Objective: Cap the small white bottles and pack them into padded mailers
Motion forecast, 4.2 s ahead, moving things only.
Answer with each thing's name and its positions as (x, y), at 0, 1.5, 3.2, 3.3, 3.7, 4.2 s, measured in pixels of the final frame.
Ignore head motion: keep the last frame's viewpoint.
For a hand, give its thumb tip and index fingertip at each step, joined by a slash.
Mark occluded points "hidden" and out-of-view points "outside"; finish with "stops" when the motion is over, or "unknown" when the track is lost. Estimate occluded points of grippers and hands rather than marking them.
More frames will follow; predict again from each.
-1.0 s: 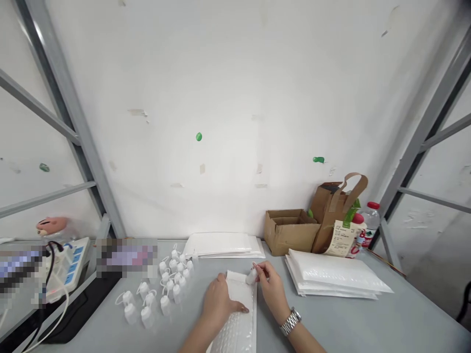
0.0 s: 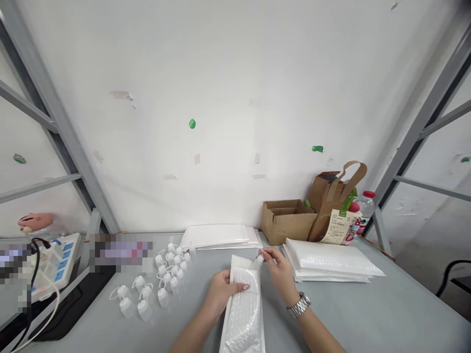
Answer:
small white bottle: hidden hidden (191, 254) (208, 242) (251, 257) hidden
right hand: (263, 250)/(260, 255) (207, 230)/(205, 236) (191, 241)/(190, 247) (215, 232)/(213, 235) (257, 246)/(255, 249) (239, 260)/(245, 282)

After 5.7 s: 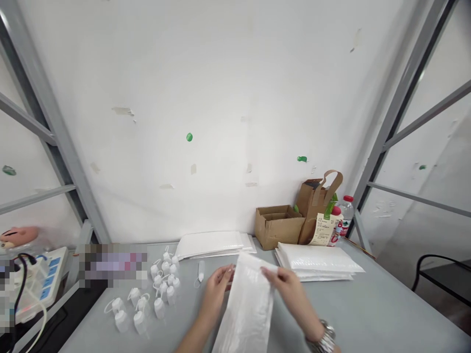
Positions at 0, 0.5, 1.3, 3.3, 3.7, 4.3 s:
white padded mailer: (247, 306) (332, 235) (320, 249) stops
small white bottle: (201, 271) (201, 271) (201, 271) (192, 278) (215, 253) (246, 270)
right hand: (263, 269)/(266, 283) (320, 250)/(305, 240) (294, 257)/(293, 245) (209, 269)/(203, 273) (226, 255)/(223, 242) (251, 260)/(251, 262)

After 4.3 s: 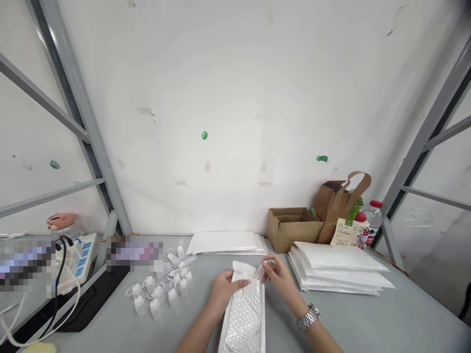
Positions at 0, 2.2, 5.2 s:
white padded mailer: (244, 314) (246, 315) (248, 322)
left hand: (250, 280)/(248, 277) (239, 266)/(243, 280) (245, 270)/(249, 283)
right hand: (262, 261)/(263, 263) (261, 257)/(259, 252) (246, 273)/(243, 277)

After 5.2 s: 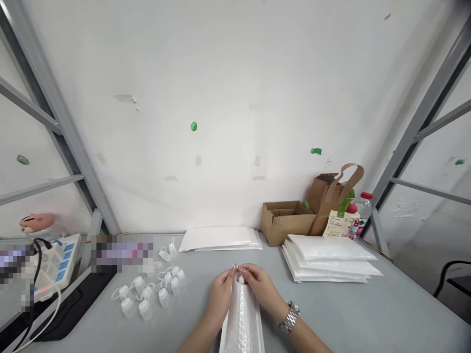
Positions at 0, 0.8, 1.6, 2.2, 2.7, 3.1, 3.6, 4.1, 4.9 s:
white padded mailer: (242, 319) (247, 308) (240, 305) (237, 313) (294, 270) (329, 243) (319, 239) stops
white padded mailer: hidden hidden hidden hidden (219, 237) (219, 237) (219, 237) (218, 238) (235, 266)
left hand: (238, 266)/(243, 278) (237, 265)/(242, 266) (242, 271)/(239, 270) (233, 264)/(231, 265) (227, 262)/(232, 261) (227, 264)/(231, 263) (227, 261)/(230, 263) (226, 259)/(228, 262) (228, 256)/(226, 249)
right hand: (240, 269)/(237, 272) (245, 268)/(243, 258) (248, 263)/(245, 261) (243, 270)/(238, 270) unknown

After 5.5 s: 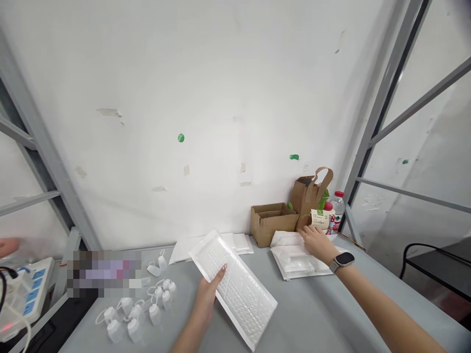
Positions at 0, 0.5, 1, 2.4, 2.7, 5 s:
right hand: (306, 237)/(298, 232) (293, 237)/(287, 234) (305, 249)/(293, 246) (320, 263)/(302, 241) (314, 263)/(297, 244) (191, 295)/(174, 304)

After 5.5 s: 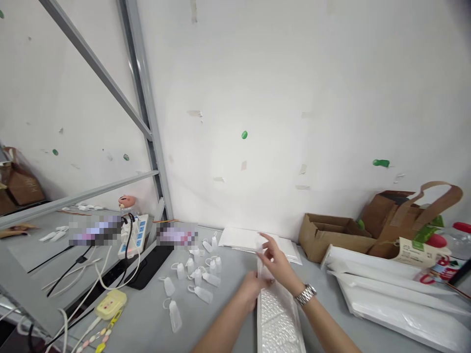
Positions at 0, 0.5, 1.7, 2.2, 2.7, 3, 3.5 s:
small white bottle: (261, 250) (288, 262) hidden hidden hidden hidden hidden
small white bottle: hidden hidden hidden (218, 265) (245, 248) (289, 264) (294, 263)
right hand: (260, 254)/(258, 239) (287, 262)/(288, 263) (280, 260)/(279, 260) (217, 255)/(214, 256) (257, 240)/(252, 243) (300, 258)/(299, 261) (307, 259)/(304, 261)

